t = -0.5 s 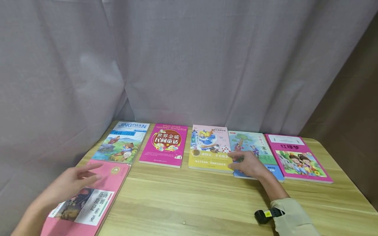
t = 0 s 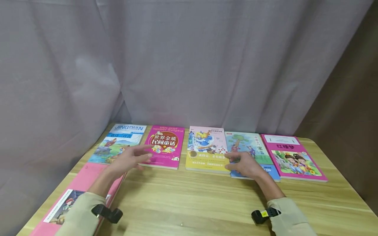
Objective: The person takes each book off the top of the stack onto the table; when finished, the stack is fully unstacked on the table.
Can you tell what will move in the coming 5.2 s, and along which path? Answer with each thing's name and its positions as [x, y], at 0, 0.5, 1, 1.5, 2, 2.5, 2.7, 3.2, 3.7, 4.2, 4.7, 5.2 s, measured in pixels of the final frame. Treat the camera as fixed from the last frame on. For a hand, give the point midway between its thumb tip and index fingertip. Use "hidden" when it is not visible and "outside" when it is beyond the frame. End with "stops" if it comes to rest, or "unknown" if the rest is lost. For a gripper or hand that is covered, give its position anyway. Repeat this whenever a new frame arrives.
pink and yellow Alice storybook: [207, 149] [207, 149] [207, 149] [207, 148] [203, 148] [199, 151] [197, 152] [191, 148] [174, 143] [154, 159] [143, 196] hidden
left hand: [160, 150] [191, 154] [198, 153] [201, 153] [197, 149] [191, 150] [188, 151] [180, 148] [159, 146] [136, 164] [120, 203] unknown

